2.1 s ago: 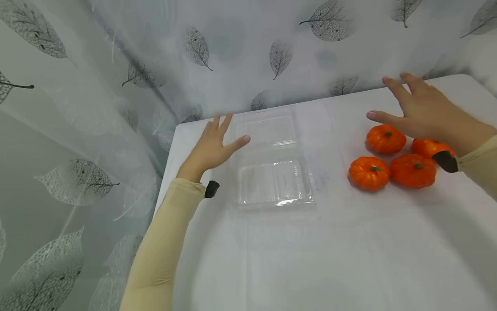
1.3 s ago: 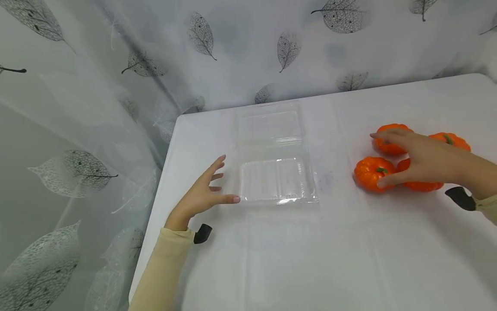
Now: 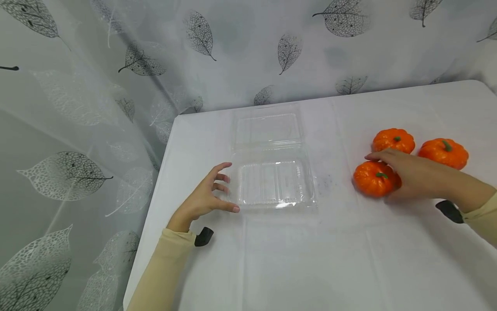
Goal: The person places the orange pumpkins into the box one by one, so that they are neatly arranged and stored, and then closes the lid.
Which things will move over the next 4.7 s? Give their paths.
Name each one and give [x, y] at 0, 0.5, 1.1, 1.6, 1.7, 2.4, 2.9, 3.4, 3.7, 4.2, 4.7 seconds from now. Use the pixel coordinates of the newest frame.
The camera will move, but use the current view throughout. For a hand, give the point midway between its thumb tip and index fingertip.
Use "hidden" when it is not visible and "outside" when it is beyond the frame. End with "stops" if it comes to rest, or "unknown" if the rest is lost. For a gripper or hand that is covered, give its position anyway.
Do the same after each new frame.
small orange pumpkin: [376, 179] [371, 181] [352, 179] [310, 167] [302, 163] [274, 159] [272, 168] [272, 171] stops
right hand: [379, 180] [375, 180] [356, 177] [317, 164] [310, 160] [282, 158] [279, 168] [280, 171] [281, 172] [282, 156] [293, 169]

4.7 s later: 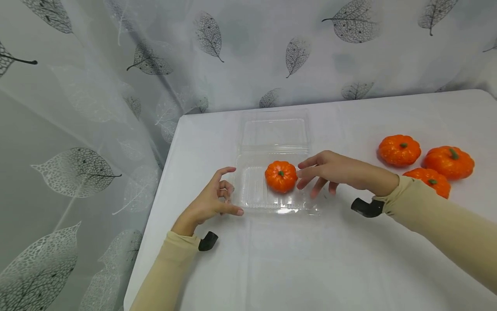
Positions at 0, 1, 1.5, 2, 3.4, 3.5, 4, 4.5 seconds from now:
small orange pumpkin: [281, 176] [265, 173] [259, 172] stops
right hand: [301, 172] [283, 174] [276, 177] [280, 174] [397, 161] [404, 163] [426, 173] [434, 180]

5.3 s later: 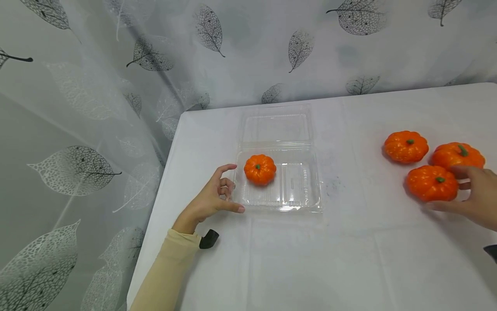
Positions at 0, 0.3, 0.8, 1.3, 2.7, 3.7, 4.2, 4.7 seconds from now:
small orange pumpkin: [433, 184] [432, 184] [412, 184] [387, 186] [330, 172] [303, 162] [299, 166] [295, 171]
right hand: [444, 185] [441, 185] [418, 187] [394, 188] [339, 172] [312, 162] [307, 168] [303, 172]

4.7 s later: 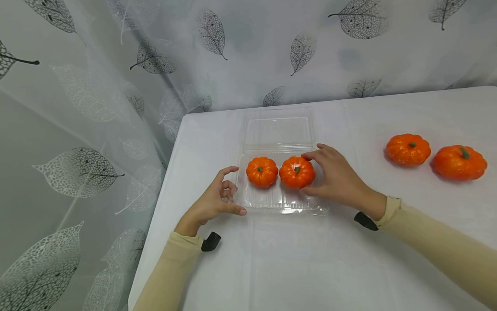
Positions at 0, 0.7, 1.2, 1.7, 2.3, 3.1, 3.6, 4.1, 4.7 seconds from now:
right hand: [305, 175] [305, 175] [304, 177] [305, 173] [306, 167] [373, 138] [406, 133] [415, 138] [416, 149]

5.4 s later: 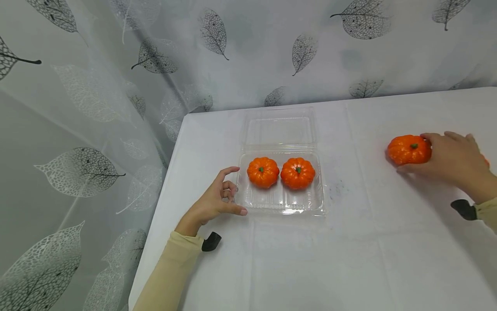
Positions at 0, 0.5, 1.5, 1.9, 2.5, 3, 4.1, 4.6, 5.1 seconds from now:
small orange pumpkin: [409, 151] [400, 154] [362, 163] [343, 171] [322, 179] [299, 184] [271, 196] [267, 196] [263, 196]
right hand: [414, 154] [404, 156] [367, 163] [351, 169] [332, 177] [309, 181] [279, 195] [274, 193] [271, 193]

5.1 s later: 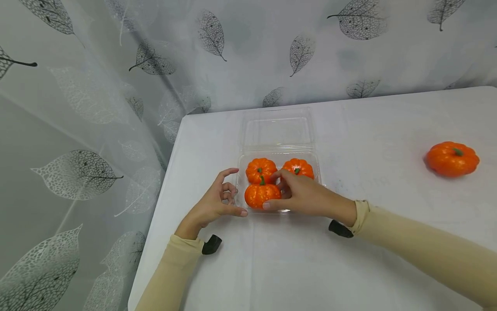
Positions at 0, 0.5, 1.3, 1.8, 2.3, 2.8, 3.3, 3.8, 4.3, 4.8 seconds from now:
right hand: [270, 194] [274, 193] [267, 196] [268, 195] [274, 197] [267, 196] [274, 196] [311, 189] [376, 167] [437, 141]

